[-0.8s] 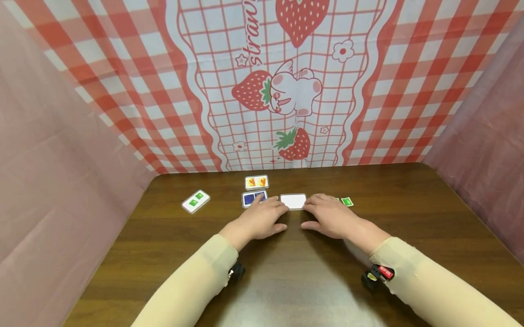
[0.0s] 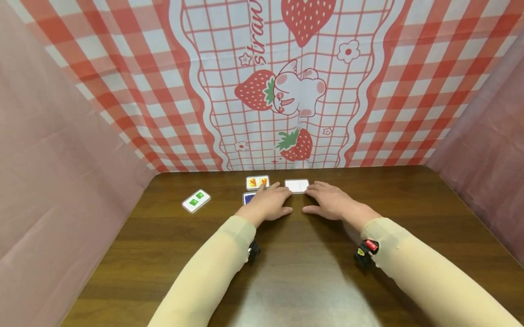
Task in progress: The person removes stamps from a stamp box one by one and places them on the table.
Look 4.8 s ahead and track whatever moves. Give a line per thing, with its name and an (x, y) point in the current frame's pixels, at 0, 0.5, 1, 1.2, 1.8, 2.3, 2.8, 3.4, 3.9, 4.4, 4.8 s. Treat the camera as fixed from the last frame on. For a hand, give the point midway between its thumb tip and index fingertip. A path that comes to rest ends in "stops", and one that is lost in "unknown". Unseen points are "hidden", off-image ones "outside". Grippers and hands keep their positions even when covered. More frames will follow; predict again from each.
stamp box base with white insert: (250, 198) (250, 198) (250, 198) (250, 198) (250, 198) (250, 198) (254, 198) (254, 199) (255, 202) (262, 208) (272, 215)
clear plastic box lid: (250, 197) (250, 197) (250, 197) (250, 197) (250, 197) (250, 197) (254, 197) (254, 198) (255, 201) (262, 207) (272, 214)
dark blue stamp: (262, 197) (262, 197) (262, 197) (262, 197) (262, 197) (262, 197) (262, 197) (261, 197) (263, 201) (270, 205) (280, 212)
dark blue stamp: (249, 198) (249, 198) (249, 198) (249, 198) (249, 198) (249, 198) (249, 198) (250, 199) (251, 202) (259, 207) (268, 213)
left hand: (296, 200) (297, 195) (299, 192) (296, 193) (271, 198) (257, 199) (255, 198) (255, 198) (257, 200) (263, 204) (272, 210)
right hand: (309, 200) (308, 194) (305, 192) (302, 194) (289, 200) (277, 199) (271, 196) (269, 196) (270, 198) (277, 203) (286, 210)

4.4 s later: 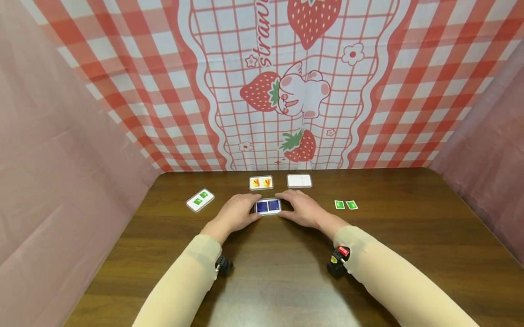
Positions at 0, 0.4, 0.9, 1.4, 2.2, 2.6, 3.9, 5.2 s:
stamp box base with white insert: (268, 207) (277, 213) (289, 222) (295, 225) (302, 228) (302, 228) (304, 228) hidden
clear plastic box lid: (268, 206) (277, 212) (289, 221) (295, 224) (301, 226) (301, 226) (280, 213) (263, 217)
dark blue stamp: (273, 205) (283, 212) (295, 219) (300, 223) (304, 225) stops
dark blue stamp: (262, 207) (272, 213) (282, 221) (287, 224) stops
left hand: (267, 204) (275, 210) (286, 218) (291, 222) (298, 225) (297, 225) (277, 211) (262, 213)
right hand: (280, 203) (289, 210) (301, 218) (307, 222) (310, 225) stops

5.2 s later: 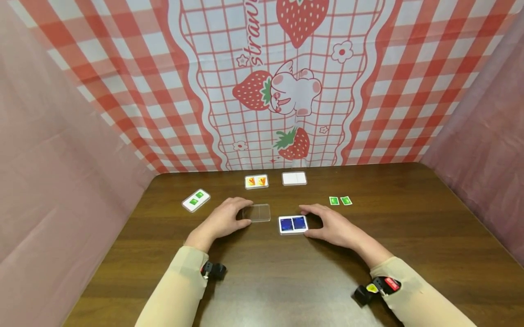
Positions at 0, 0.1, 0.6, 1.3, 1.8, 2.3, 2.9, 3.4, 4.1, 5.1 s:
dark blue stamp: (299, 223) (299, 223) (299, 223) (299, 223) (299, 223) (299, 223) (298, 222) (299, 222) (299, 220) (317, 216)
left hand: (257, 211) (257, 211) (276, 213) (292, 222) stops

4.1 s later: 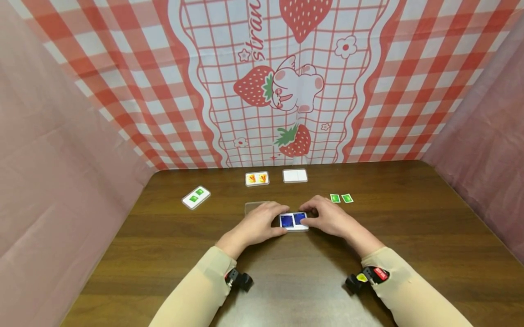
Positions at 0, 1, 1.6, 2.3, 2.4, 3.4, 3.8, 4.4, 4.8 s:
dark blue stamp: (300, 218) (318, 214) (338, 214) stops
right hand: (304, 216) (326, 206) (344, 208) (344, 208) (344, 208) (305, 214) (296, 218) stops

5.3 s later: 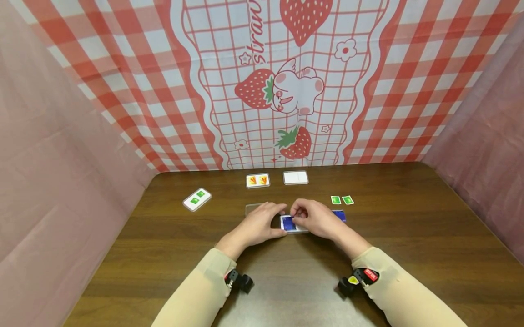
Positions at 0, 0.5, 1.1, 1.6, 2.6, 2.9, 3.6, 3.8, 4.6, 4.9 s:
dark blue stamp: (289, 223) (301, 217) (337, 208) (352, 209) (355, 214) stops
left hand: (292, 218) (292, 218) (292, 219) (292, 219) (292, 219) (292, 219) (292, 219) (291, 218) (275, 210) (268, 210)
right hand: (297, 217) (308, 210) (343, 200) (358, 201) (361, 208) (361, 207) (361, 207) (361, 206) (325, 214) (314, 218)

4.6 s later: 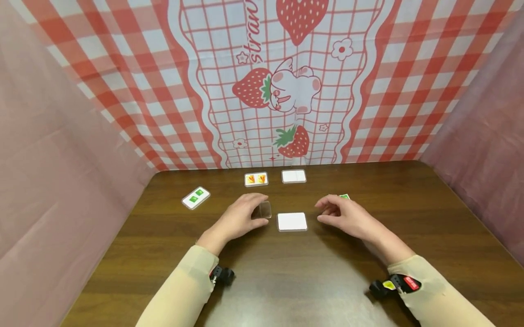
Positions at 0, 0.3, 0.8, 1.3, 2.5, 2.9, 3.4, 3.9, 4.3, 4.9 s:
clear plastic box lid: (261, 211) (261, 211) (261, 210) (263, 210) (283, 216) (295, 220) stops
left hand: (273, 208) (266, 208) (261, 208) (259, 208) (277, 213) (288, 216) (292, 217) stops
right hand: (322, 213) (311, 216) (307, 219) stops

